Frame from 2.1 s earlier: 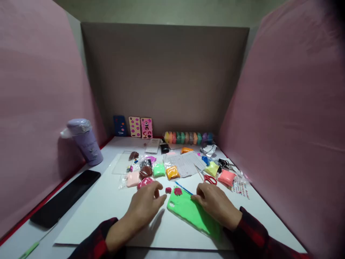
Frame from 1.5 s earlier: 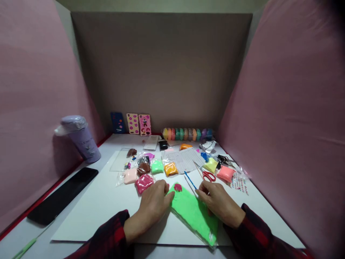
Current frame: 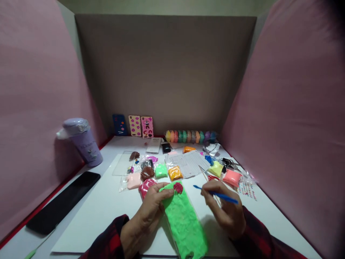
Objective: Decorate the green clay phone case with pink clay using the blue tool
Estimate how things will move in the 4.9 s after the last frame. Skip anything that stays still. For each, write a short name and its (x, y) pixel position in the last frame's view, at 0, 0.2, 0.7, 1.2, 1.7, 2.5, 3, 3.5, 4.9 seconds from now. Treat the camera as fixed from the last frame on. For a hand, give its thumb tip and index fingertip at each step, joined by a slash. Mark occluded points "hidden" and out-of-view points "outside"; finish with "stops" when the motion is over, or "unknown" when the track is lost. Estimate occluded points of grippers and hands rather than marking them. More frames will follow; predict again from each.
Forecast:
green clay-covered phone case: (184, 220) (184, 220) (185, 222) (185, 225) (185, 224) (185, 225) (185, 225) (185, 225) (188, 229)
blue sculpting tool: (215, 194) (210, 221) (201, 219) (198, 219) (198, 219) (199, 214) (201, 219) (198, 217) (205, 212)
left hand: (180, 191)/(181, 187) (179, 193)/(179, 193) (182, 199)/(181, 187) (182, 200)/(181, 186) (181, 202)/(182, 187) (181, 201)/(182, 187) (182, 198)/(182, 187) (181, 201)/(182, 188) (183, 201)/(185, 189)
right hand: (206, 192)/(204, 194) (202, 214)/(199, 219) (196, 217)/(191, 217) (196, 218)/(188, 217) (195, 217)/(186, 215) (197, 215)/(190, 212) (199, 217)/(190, 216) (196, 216)/(188, 214) (198, 209)/(190, 206)

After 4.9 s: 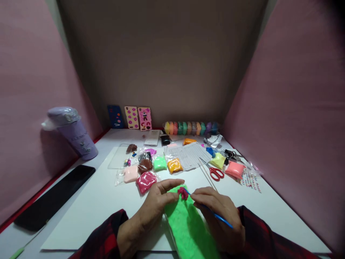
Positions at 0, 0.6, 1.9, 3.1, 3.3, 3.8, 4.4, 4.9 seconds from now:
blue sculpting tool: (206, 207) (207, 207) (207, 208) (209, 212) (207, 218) (204, 216) (206, 218) (208, 216)
right hand: (199, 204)/(190, 200) (200, 203)/(191, 201) (199, 204)/(190, 201) (201, 206)/(194, 205) (200, 214)/(192, 212) (199, 215)/(189, 212) (199, 215)/(189, 211) (201, 210)/(190, 207)

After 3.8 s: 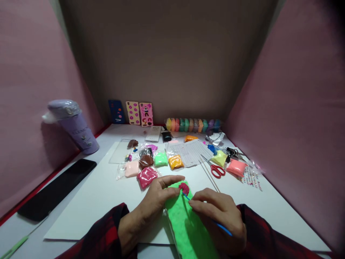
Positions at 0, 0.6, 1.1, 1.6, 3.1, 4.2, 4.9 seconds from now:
right hand: (200, 211)/(189, 207) (200, 210)/(190, 207) (202, 206)/(191, 203) (200, 211)/(190, 207) (201, 207)/(192, 204) (201, 208)/(192, 205) (203, 202)/(196, 201)

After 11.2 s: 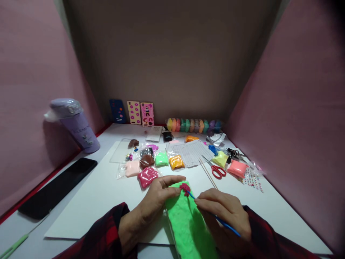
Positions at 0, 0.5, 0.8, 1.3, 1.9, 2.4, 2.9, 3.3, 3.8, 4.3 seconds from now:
blue sculpting tool: (212, 214) (213, 214) (212, 212) (211, 213) (213, 213) (211, 218) (208, 219) (209, 221) (206, 222) (211, 225)
right hand: (206, 207)/(195, 206) (205, 207)/(195, 205) (204, 207)/(195, 204) (205, 207)/(194, 204) (205, 206)/(194, 203) (203, 214)/(194, 211) (203, 217)/(191, 211) (202, 218)/(191, 210) (200, 217)/(190, 208) (200, 219)/(192, 215)

